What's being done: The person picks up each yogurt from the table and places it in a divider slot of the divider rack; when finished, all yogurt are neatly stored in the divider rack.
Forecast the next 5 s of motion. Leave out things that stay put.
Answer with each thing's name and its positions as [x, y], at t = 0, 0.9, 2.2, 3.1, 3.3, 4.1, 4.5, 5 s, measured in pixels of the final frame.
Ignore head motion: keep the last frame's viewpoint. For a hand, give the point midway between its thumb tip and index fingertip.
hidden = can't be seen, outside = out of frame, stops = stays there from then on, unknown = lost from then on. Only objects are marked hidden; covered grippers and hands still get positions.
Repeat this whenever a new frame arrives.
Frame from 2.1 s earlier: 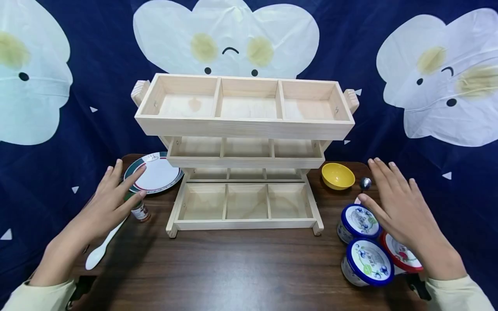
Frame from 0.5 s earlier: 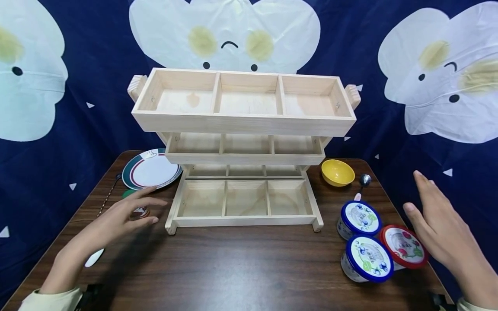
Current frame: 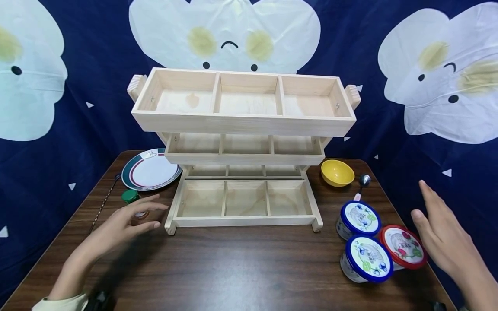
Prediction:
red-lidded yogurt tub: [400, 249] [400, 249] [400, 249] [399, 248] [400, 248] [401, 248] [407, 246] [412, 234]
left hand: [155, 217] [165, 224] stops
right hand: [413, 196] [422, 217] [415, 233] [405, 243] [403, 245] [405, 242] [412, 240] [421, 230]

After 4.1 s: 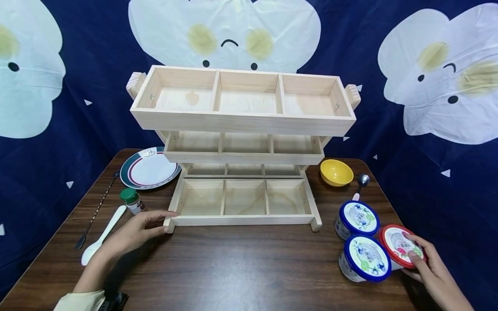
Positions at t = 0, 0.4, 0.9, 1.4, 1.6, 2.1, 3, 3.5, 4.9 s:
red-lidded yogurt tub: [399, 248] [406, 246] [411, 234] [410, 223] [412, 218] [399, 210] [352, 197] [334, 192] [278, 188]
right hand: [403, 242] [411, 240] [419, 230] [418, 219] [421, 216] [407, 204] [357, 190] [339, 185] [281, 179]

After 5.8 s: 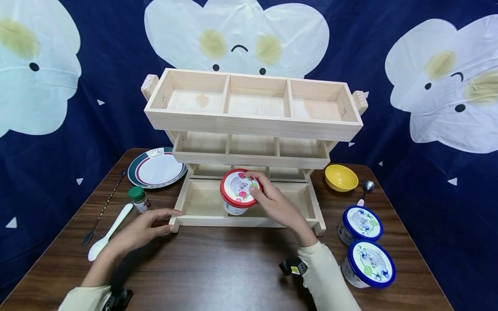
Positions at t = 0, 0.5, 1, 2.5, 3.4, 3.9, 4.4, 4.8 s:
red-lidded yogurt tub: [240, 192] [223, 190] [214, 190] [201, 198] stops
right hand: [239, 181] [221, 180] [212, 179] [201, 187] [215, 183] [231, 183] [251, 184] [257, 185]

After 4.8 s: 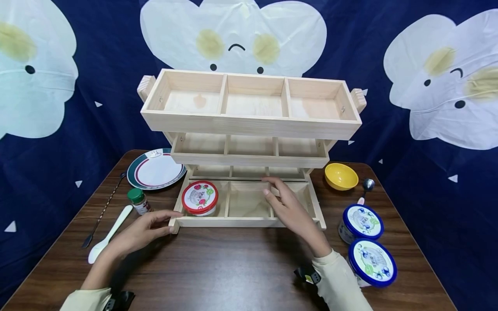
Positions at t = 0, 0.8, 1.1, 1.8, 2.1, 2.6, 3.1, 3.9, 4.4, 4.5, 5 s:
right hand: [256, 185] [282, 190] [292, 194] [315, 197] [327, 200] [353, 209] [371, 217] [390, 235] [391, 250] [390, 252] [385, 257]

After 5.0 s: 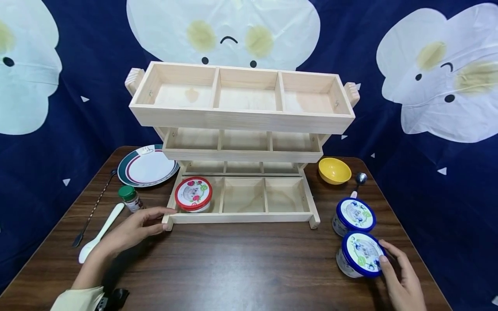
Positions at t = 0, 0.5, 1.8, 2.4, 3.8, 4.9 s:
blue-lidded yogurt tub: [362, 255] [364, 256] [364, 248] [351, 222] [318, 197] [283, 188]
right hand: [377, 249] [370, 252] [370, 243] [357, 216] [319, 188] [284, 180]

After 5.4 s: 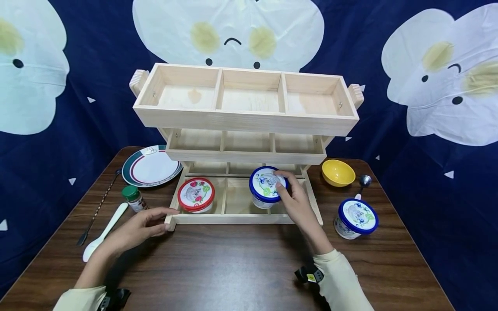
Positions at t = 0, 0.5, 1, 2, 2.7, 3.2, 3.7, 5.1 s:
blue-lidded yogurt tub: [268, 187] [251, 186] [247, 188] [247, 196] stops
right hand: [268, 178] [251, 176] [247, 179] [243, 187] [256, 182] [278, 178] [299, 177] [358, 188]

